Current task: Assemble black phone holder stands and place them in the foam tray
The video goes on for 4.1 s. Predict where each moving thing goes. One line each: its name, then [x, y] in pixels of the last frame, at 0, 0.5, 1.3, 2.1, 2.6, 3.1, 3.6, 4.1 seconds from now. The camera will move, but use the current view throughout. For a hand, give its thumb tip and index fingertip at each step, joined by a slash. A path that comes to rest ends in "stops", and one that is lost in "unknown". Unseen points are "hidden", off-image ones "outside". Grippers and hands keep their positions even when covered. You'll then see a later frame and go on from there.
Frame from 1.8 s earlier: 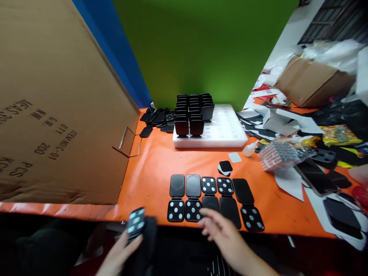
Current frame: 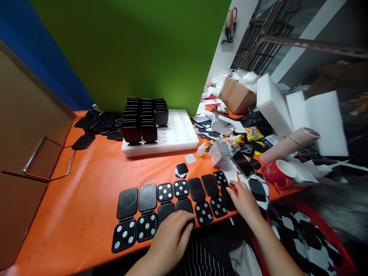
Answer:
small white glue bottle: [201, 150] [201, 150] [238, 173] [238, 173] [240, 174] [239, 175] [240, 191] [237, 198]
left hand: [193, 226]/[201, 220] [197, 236]/[206, 227] [198, 241]/[209, 223] [199, 238]/[207, 225] [199, 236]/[206, 226] stops
right hand: [230, 187]/[229, 183] [206, 143]/[197, 148] [234, 167]/[232, 170] [235, 167]/[230, 170] [238, 168]/[234, 170] [234, 169]/[231, 173] [236, 185]/[232, 187] [232, 193]/[228, 194]

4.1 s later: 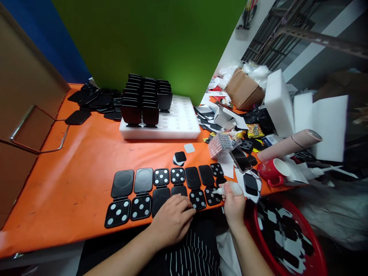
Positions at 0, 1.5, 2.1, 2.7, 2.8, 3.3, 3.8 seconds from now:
small white glue bottle: [231, 189] [216, 192] [194, 170] [190, 164] [191, 165] [173, 168] [172, 164]
left hand: [192, 218]/[199, 213] [193, 218]/[198, 213] [176, 228]/[184, 219] [176, 227]/[183, 219] [176, 227]/[183, 219] [172, 227]/[179, 220] [171, 228]/[177, 221]
right hand: [227, 184]/[223, 185] [212, 187]/[210, 188] [190, 168]/[188, 169] [186, 162]/[186, 164] [186, 161]/[186, 163] [168, 167]/[168, 169] [167, 163]/[169, 163]

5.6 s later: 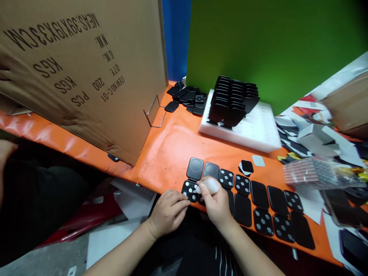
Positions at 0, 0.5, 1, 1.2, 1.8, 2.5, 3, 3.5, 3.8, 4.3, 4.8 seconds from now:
small white glue bottle: [209, 186] [219, 176] [279, 158] [279, 155] stops
black square pad: [247, 166] [247, 166] [247, 166] [247, 166] [251, 165] [247, 181] [243, 183] stops
left hand: [184, 207]/[191, 204] [179, 194]/[186, 189] [183, 171]/[183, 164] [183, 171]/[184, 164] [183, 172]/[184, 165] [248, 239]/[254, 216] [249, 235]/[251, 209] [247, 234]/[251, 210] [248, 234]/[251, 211] stops
right hand: [202, 185]/[200, 182] [216, 172]/[212, 172] [281, 154]/[284, 153] [285, 154]/[283, 153] [250, 166]/[256, 165] [257, 181]/[256, 187] [254, 181]/[254, 189] [251, 182]/[250, 188] [250, 182]/[251, 189] [248, 181]/[255, 190] [249, 184]/[248, 183]

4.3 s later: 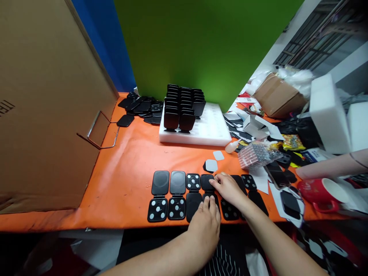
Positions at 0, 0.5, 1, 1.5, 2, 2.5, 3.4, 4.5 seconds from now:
black square pad: [211, 165] [211, 165] [211, 165] [212, 166] [219, 167] [195, 182] [193, 181] [192, 180]
left hand: [219, 232]/[219, 207] [220, 231]/[220, 209] [221, 240]/[218, 208] [217, 226]/[218, 207] [220, 236]/[220, 208] [220, 230]/[220, 208] stops
right hand: [211, 179]/[218, 186] [212, 183]/[212, 181] [207, 186]/[202, 182] [215, 168]/[214, 163] [222, 166]/[221, 168] [201, 179]/[203, 184] [197, 178]/[199, 183] [196, 188]/[192, 181]

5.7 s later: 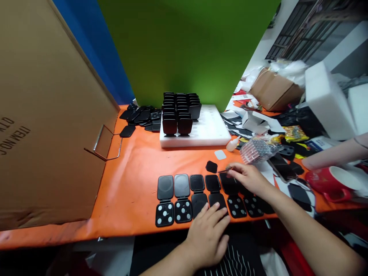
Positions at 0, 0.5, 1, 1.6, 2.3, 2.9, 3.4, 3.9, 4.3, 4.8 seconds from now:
black square pad: [225, 171] [263, 196] [283, 190] [256, 176] [253, 175] [252, 176] [254, 174] hidden hidden hidden
left hand: [226, 238]/[231, 217] [227, 219]/[232, 200] [253, 213]/[250, 192] [274, 229]/[265, 197] [272, 229]/[265, 198] [271, 228]/[264, 198] [268, 230]/[265, 199] [283, 231]/[272, 196] [244, 247]/[240, 218] [244, 241]/[242, 219]
right hand: [227, 172]/[225, 172] [270, 195]/[267, 194] [289, 186]/[287, 193] [259, 172]/[260, 178] [256, 171]/[259, 177] [256, 172]/[258, 174] [258, 186]/[248, 180] [230, 167]/[227, 166] [212, 171]/[216, 163] [219, 159]/[224, 163]

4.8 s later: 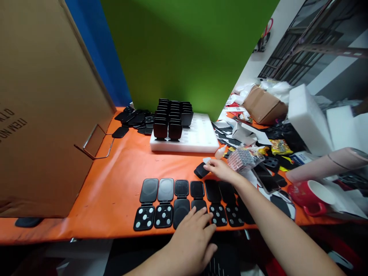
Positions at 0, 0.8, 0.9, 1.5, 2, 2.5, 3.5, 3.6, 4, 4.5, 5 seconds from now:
black square pad: [202, 169] [237, 215] [236, 215] [239, 220] [237, 214] [235, 215] [234, 210] [234, 212] [234, 215] hidden hidden
black square pad: [207, 160] [207, 160] [207, 160] [207, 160] [207, 160] [207, 160] [207, 160] [207, 160] [207, 160] [207, 161] [210, 190]
left hand: [218, 249]/[220, 227] [233, 222]/[235, 195] [232, 221]/[233, 194] [234, 223]/[233, 194] [234, 222]/[233, 195] [234, 224]/[233, 196] [233, 220]/[232, 194] [234, 221]/[233, 195] [238, 229]/[233, 197] [205, 228]/[207, 212] [196, 189]/[200, 185]
right hand: [205, 166]/[210, 171] [243, 214]/[249, 222] [243, 214]/[249, 221] [242, 214]/[248, 222] [243, 212]/[252, 222] [241, 212]/[249, 222] [241, 237]/[232, 222] [240, 238]/[230, 221] [234, 207]/[229, 206] [205, 164]/[210, 160] [213, 183]/[210, 183]

